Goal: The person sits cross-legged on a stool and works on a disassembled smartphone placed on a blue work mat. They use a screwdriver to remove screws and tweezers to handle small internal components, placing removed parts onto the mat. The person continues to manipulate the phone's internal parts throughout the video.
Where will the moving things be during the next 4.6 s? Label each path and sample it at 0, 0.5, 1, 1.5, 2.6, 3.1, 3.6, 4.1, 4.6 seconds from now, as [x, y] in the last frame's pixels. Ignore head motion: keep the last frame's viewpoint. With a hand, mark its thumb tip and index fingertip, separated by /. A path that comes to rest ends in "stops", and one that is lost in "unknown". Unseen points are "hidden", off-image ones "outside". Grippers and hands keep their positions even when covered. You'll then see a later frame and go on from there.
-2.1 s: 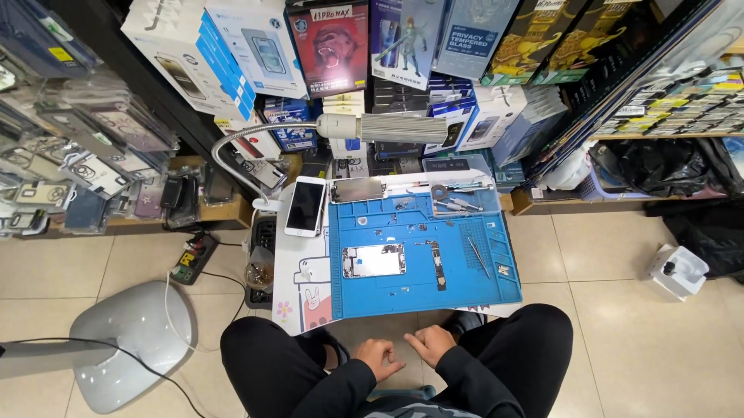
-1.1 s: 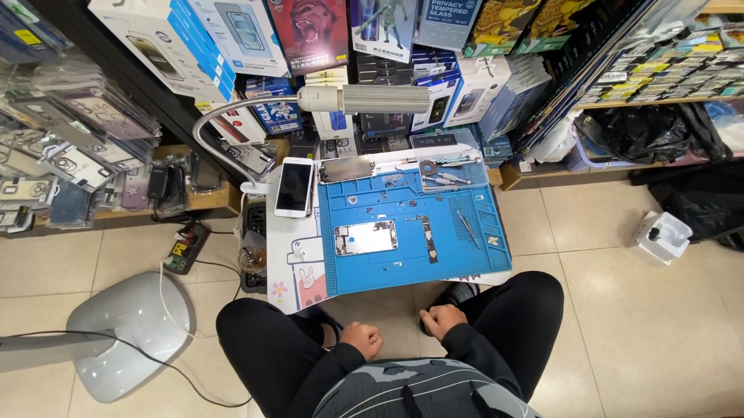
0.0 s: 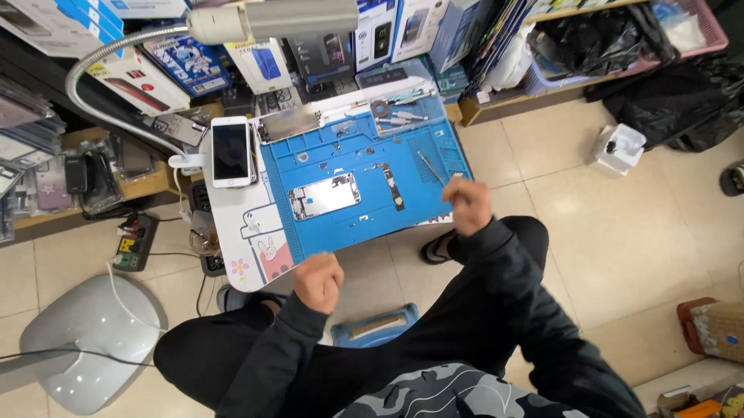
silver precision screwdriver: [406, 115] [406, 115] [406, 115] [406, 106] [399, 159] [383, 160] [373, 165] [366, 173] [363, 177]
left hand: [325, 264]/[334, 288] [328, 200]/[330, 194] [342, 204]/[340, 200] [339, 202]/[339, 202] [338, 211]/[342, 206] [337, 210]/[342, 204] [337, 207]/[342, 202] [344, 210]/[345, 200] [344, 209]/[346, 200]
right hand: [455, 185]/[444, 204] [444, 118]/[443, 119] [414, 112]/[416, 107] [417, 104]/[418, 104] [389, 161]/[387, 157] [376, 161]/[373, 160] [364, 171]/[363, 167] [353, 178]/[354, 177] [353, 184]/[351, 181]

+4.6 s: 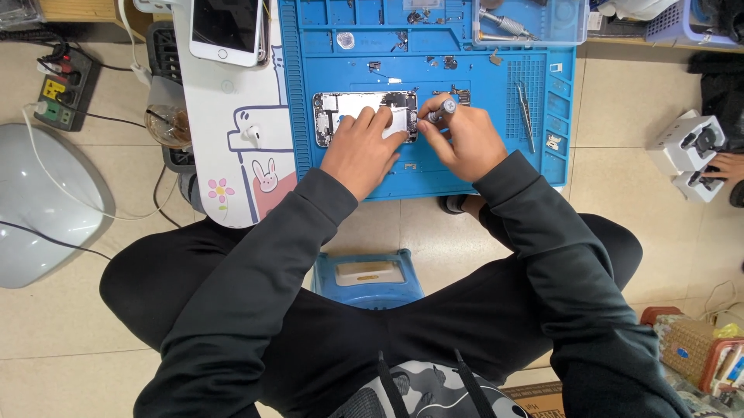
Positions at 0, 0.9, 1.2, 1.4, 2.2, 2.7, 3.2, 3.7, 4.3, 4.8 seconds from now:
silver precision screwdriver: [441, 111] [433, 118] [427, 119] [426, 122] [427, 120] [427, 122] stops
right hand: [424, 121]/[423, 114] [413, 123]/[423, 92] [413, 113]/[420, 109] [413, 118]/[412, 111] [417, 116]/[424, 113] [417, 114]/[419, 112] [423, 125]/[417, 111] [414, 123]/[417, 110] [418, 120]/[414, 130] [412, 135]/[413, 112]

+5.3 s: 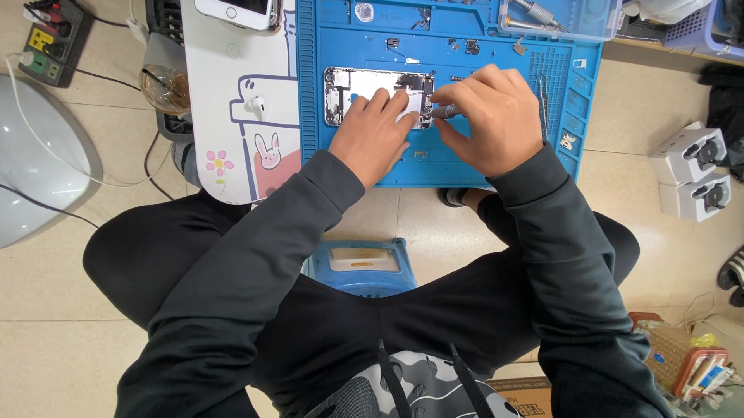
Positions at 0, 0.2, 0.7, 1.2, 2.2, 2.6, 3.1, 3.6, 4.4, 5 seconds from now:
silver precision screwdriver: [445, 111] [457, 106] outside [565, 13] stops
curved metal tweezers: [544, 104] [544, 104] [544, 104] [544, 104] [460, 98] [492, 80] [482, 105] [463, 112] [461, 113] [454, 118]
left hand: [405, 142]/[411, 111] [404, 142]/[414, 109] [389, 126]/[408, 119] [385, 125]/[408, 118] [404, 138]/[409, 126] [406, 138]/[411, 127] [411, 137]/[413, 125] [410, 140]/[413, 125] stops
right hand: [435, 113]/[436, 100] [440, 108]/[449, 90] outside [581, 6]/outside [485, 88]/[475, 77] [468, 85]/[461, 86] [455, 105]/[450, 112] [440, 112]/[443, 113] [437, 112]/[439, 113] [435, 117]/[438, 115]

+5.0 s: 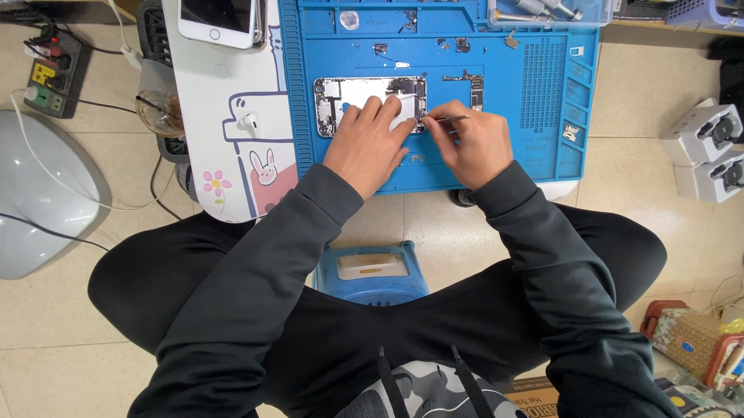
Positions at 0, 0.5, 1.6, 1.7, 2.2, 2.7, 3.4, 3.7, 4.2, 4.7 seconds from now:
curved metal tweezers: [449, 118] [448, 119] [477, 104] [479, 102] [481, 102] [485, 130] [480, 133] [480, 128] [443, 145] [412, 161]
left hand: [404, 148]/[409, 125] [404, 146]/[409, 124] [414, 128]/[417, 128] [414, 127]/[418, 127] [414, 127]/[419, 126] [415, 117]/[418, 113] [417, 120]/[418, 113] [418, 122]/[419, 114] [378, 125]/[389, 114] [374, 127]/[381, 122]
right hand: [429, 118]/[432, 117] [429, 118]/[431, 118] [447, 110]/[441, 118] [449, 108]/[443, 116] [451, 107]/[445, 116] [444, 119]/[440, 117] [440, 120]/[436, 120] [442, 118]/[441, 116] [411, 151]/[411, 151] [387, 168]/[386, 160]

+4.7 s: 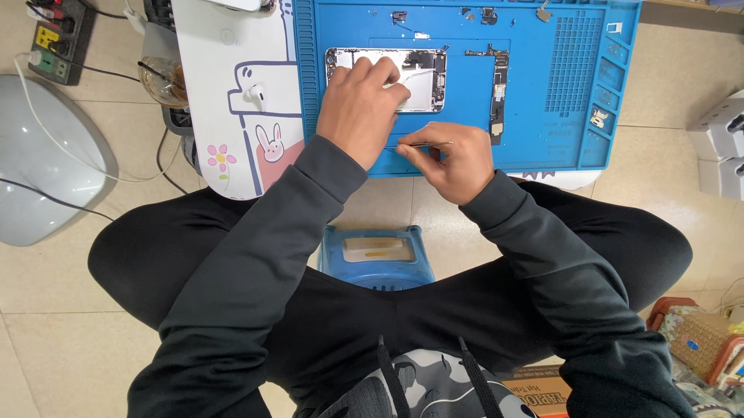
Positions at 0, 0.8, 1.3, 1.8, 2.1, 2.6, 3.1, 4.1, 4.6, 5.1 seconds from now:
silver precision screwdriver: outside outside outside outside outside outside outside [528, 86] [509, 89] [491, 92]
curved metal tweezers: [428, 144] [462, 136] [603, 92] [598, 88] [582, 89] [573, 83] stops
left hand: [388, 106]/[396, 101] [390, 112]/[392, 106] [421, 109]/[416, 110] [423, 95]/[415, 107] [431, 97]/[423, 110] [410, 118]/[441, 107] [407, 119]/[441, 107] [417, 112]/[444, 112] [424, 107]/[439, 109] [421, 107]/[433, 113]
right hand: [400, 151]/[400, 143] [426, 138]/[426, 134] [571, 87]/[567, 67] [573, 93]/[580, 76] [563, 105]/[573, 101] [627, 18]/[633, 33] outside [492, 94]/[501, 86] [473, 101]/[484, 91] [460, 105]/[470, 95]

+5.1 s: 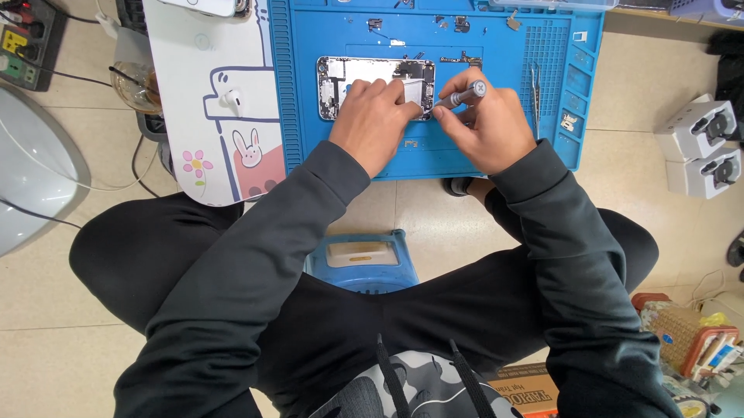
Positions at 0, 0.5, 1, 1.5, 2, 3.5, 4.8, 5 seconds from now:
silver precision screwdriver: [463, 96] [457, 98] [449, 108] [447, 104] [443, 99] [438, 108] stops
left hand: [400, 112]/[411, 118] [398, 111]/[412, 117] [392, 111]/[406, 116] [395, 110]/[409, 110] [395, 111]/[410, 113] [396, 113]/[415, 115] [395, 111]/[413, 115] [385, 109]/[400, 121]
right hand: [436, 109]/[445, 99] [433, 111]/[442, 99] [431, 113]/[438, 79] [425, 106]/[443, 88] [447, 106]/[440, 88] [449, 100]/[445, 92] [449, 95]/[443, 84] [463, 101]/[446, 88]

